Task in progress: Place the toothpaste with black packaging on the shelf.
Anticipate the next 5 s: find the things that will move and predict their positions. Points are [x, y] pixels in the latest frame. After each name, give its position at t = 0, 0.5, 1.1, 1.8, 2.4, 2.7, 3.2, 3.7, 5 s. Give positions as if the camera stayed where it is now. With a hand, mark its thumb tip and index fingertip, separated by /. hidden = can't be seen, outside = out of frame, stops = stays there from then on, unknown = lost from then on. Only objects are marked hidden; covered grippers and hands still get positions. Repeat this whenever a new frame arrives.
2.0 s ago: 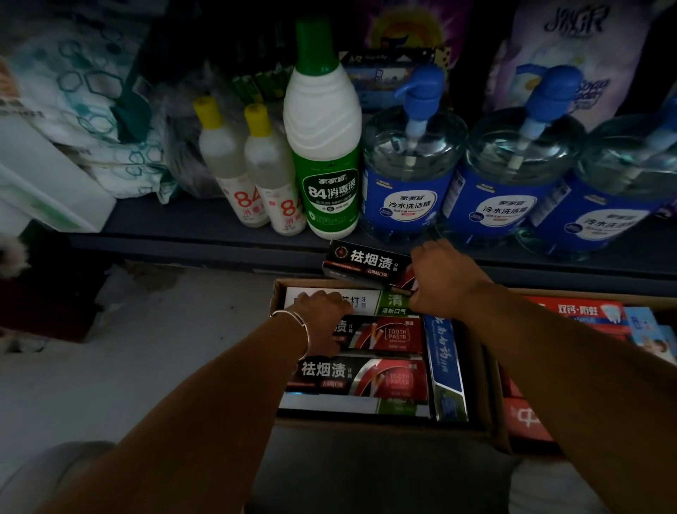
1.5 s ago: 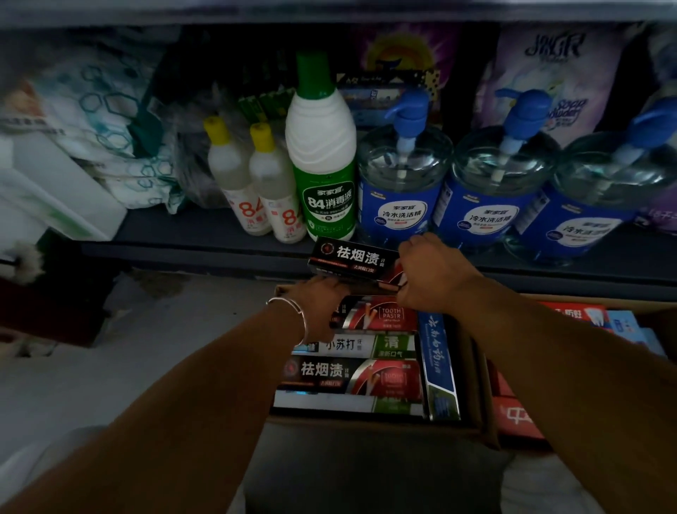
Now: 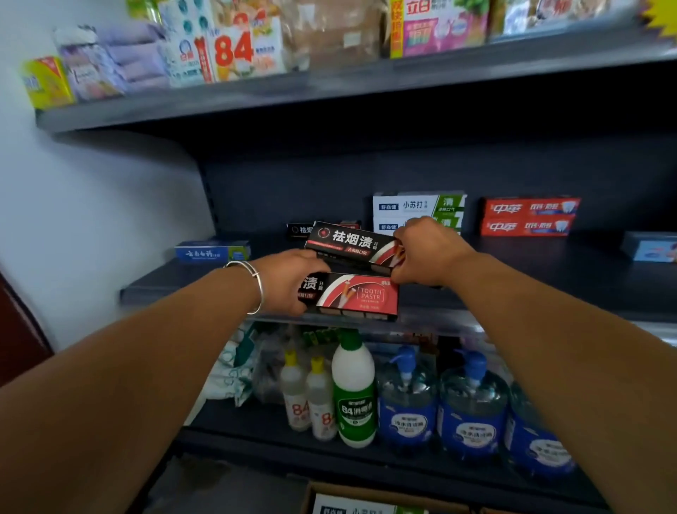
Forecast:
black and red toothpaste box: [360, 247] [332, 221] [316, 226] [312, 230] [311, 230] [312, 231] [315, 225] stops
black and red toothpaste box: [341, 296] [323, 265] [316, 258] [313, 256] [314, 256] [316, 255] [321, 248] [320, 246] [316, 242]
left hand: [309, 307]/[333, 273] [297, 268]/[315, 242] [290, 260]/[307, 236] [289, 259]/[304, 234] [291, 259]/[304, 233] [293, 258]/[305, 233] [302, 249]/[314, 226] [299, 253]/[304, 221] [304, 252]/[307, 246]
right hand: [389, 269]/[397, 248] [360, 241]/[365, 224] [339, 235]/[339, 215] [339, 229]/[330, 218] [338, 232]/[326, 220] [335, 231]/[328, 222] [327, 227]/[331, 230] [332, 235]/[332, 229] [346, 245]/[342, 231]

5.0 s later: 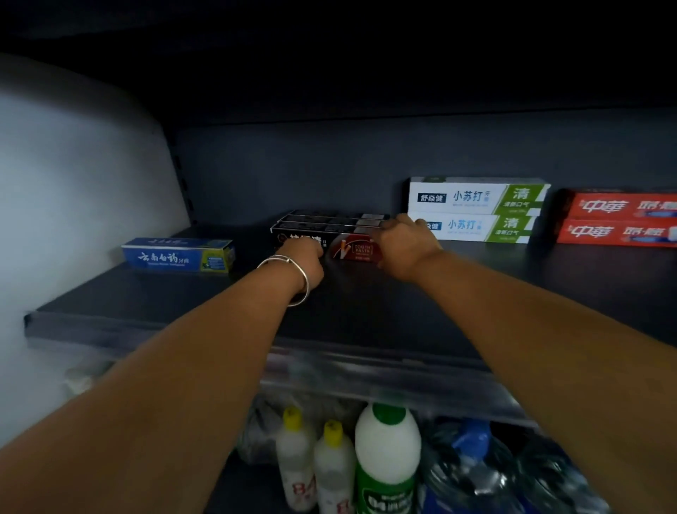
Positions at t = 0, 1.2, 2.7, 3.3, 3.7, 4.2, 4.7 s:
black and red toothpaste box: hidden outside outside outside outside [443, 336] [330, 247]
left hand: [315, 261]/[319, 251] outside outside outside outside/[507, 420] [380, 343]/[364, 253] [298, 273]/[266, 238]
right hand: [380, 254]/[371, 231] outside outside outside outside/[615, 469] [484, 345]/[474, 289] [362, 264]/[359, 230]

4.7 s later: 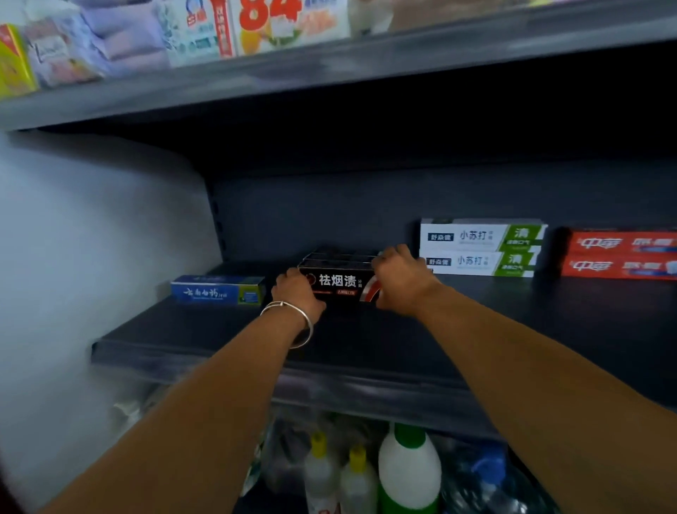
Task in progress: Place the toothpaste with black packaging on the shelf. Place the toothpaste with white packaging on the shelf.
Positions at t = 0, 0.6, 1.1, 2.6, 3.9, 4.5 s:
black and red toothpaste box: [353, 284] [336, 288] [339, 291] [355, 291] stops
left hand: [325, 306]/[296, 276] [309, 300]/[299, 286] [312, 303]/[303, 287] [372, 346]/[377, 317] outside outside
right hand: [381, 299]/[378, 268] [358, 303]/[354, 269] [364, 297]/[355, 271] [417, 335]/[399, 317] outside outside

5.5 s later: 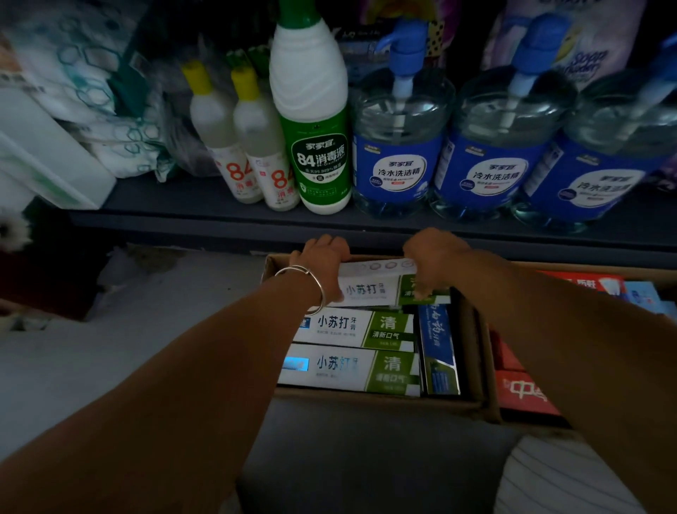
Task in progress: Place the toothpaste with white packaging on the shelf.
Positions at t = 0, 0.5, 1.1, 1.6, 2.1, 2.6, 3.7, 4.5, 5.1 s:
white and green toothpaste box: [368, 284] [419, 276] [393, 276] [393, 276] [398, 258] [517, 98] outside outside outside
white and green toothpaste box: [347, 329] [347, 329] [347, 329] [346, 327] [357, 319] [411, 242] hidden outside outside
left hand: [345, 294]/[348, 252] [334, 331]/[331, 293] [326, 334]/[330, 305] [327, 330]/[333, 299] [333, 325]/[345, 281] [320, 234]/[363, 180] outside outside outside
right hand: [416, 301]/[411, 266] [469, 290]/[460, 255] [443, 294]/[436, 258] [438, 293]/[433, 254] [453, 283]/[448, 234] [626, 141]/[597, 66] outside outside outside

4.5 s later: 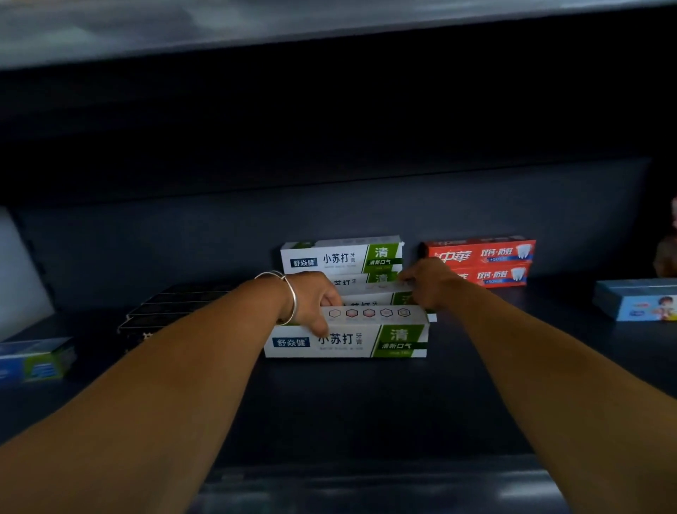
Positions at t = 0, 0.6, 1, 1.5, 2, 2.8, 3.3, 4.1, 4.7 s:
white and green toothpaste box: [365, 294] [362, 292] [359, 287] [355, 283] [353, 282] [347, 278] stops
white and green toothpaste box: [346, 332] [347, 325] [347, 322] [345, 316] [343, 314] [345, 306] stops
left hand: [330, 335]/[342, 303] [332, 328]/[343, 298] [333, 323]/[343, 294] [331, 317]/[342, 289] [330, 316]/[340, 288] [334, 306]/[341, 281] [335, 307]/[341, 279] [320, 301]/[336, 277] [317, 310]/[333, 280]
right hand: [410, 291]/[398, 276] [406, 287]/[411, 280] [399, 286]/[408, 281] [393, 278]/[404, 274] [384, 280]/[394, 284] [385, 275]/[391, 281] [388, 264]/[391, 277] [394, 279]/[400, 279] [396, 290]/[396, 278]

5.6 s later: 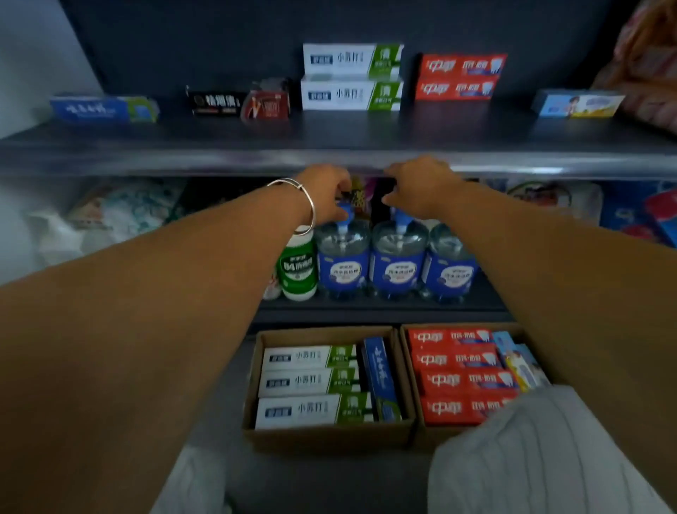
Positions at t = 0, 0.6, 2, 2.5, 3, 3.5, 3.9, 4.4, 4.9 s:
white and green toothpaste box: [314, 410] [314, 410] [321, 401] [338, 393] [337, 395] [334, 394] [331, 391] [341, 352] [379, 277]
white and green toothpaste box: [310, 382] [310, 382] [310, 382] [312, 384] [314, 384] [315, 385] [316, 378] [317, 327] [327, 237]
left hand: [347, 213]/[345, 186] [323, 351]/[328, 326] [300, 374]/[312, 363] [299, 379]/[308, 371] [304, 378]/[311, 374] [306, 384]/[311, 377] [303, 384]/[308, 373] [304, 344]/[305, 319] [311, 251]/[316, 227]
right hand: [385, 194]/[391, 174] [355, 344]/[352, 317] [342, 404]/[335, 391] [359, 390]/[353, 381] [359, 391]/[351, 382] [352, 389]/[347, 378] [351, 386]/[345, 375] [369, 347]/[353, 325] [409, 273]/[388, 250]

